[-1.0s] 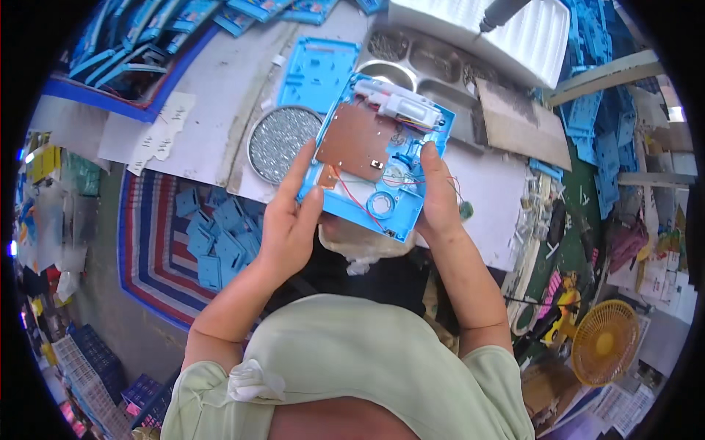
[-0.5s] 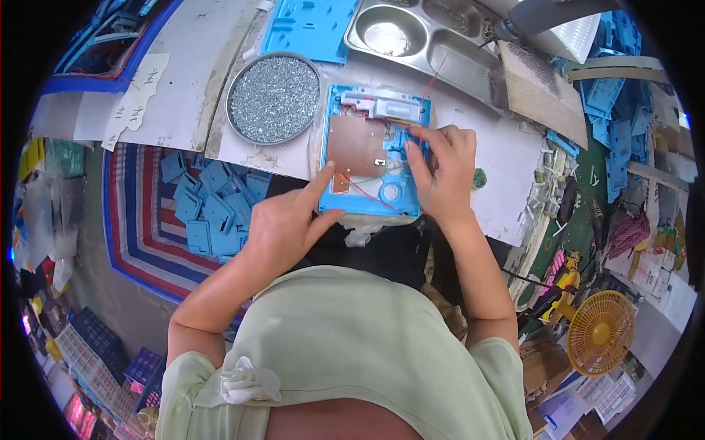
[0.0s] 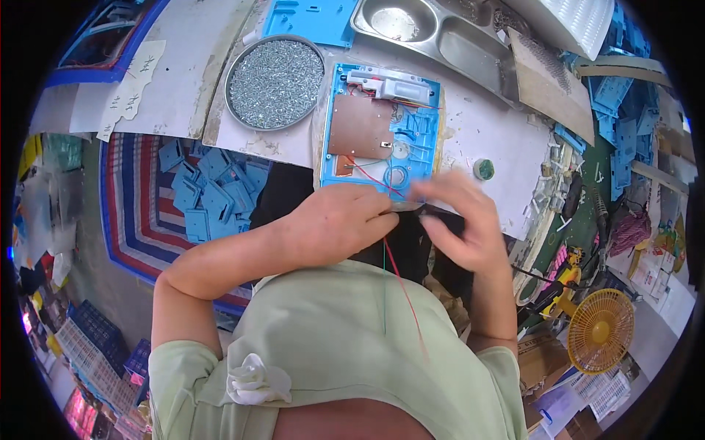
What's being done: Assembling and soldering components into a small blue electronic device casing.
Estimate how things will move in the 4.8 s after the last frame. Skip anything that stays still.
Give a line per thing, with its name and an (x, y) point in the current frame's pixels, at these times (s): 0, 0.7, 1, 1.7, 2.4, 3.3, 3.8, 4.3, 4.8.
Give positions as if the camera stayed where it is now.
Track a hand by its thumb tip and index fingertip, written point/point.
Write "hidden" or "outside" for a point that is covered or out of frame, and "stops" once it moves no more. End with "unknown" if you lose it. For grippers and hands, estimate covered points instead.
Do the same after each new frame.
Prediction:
red and green wire pair: (389, 244) (326, 218) (325, 203) (327, 196) (338, 197) (330, 194) stops
small white plastic piece: hidden hidden hidden hidden hidden hidden hidden (530, 127) (509, 176)
left hand: (376, 234)/(392, 220) (323, 216)/(325, 200) (321, 203)/(327, 190) (318, 212)/(320, 198) (327, 216)/(330, 203) (328, 203)/(331, 190) (323, 204)/(327, 188) (334, 140)/(346, 117) (453, 5)/(458, 3)
right hand: (412, 243)/(402, 212) (335, 206)/(339, 191) (499, 151)/(502, 145) (523, 56)/(522, 50) unknown

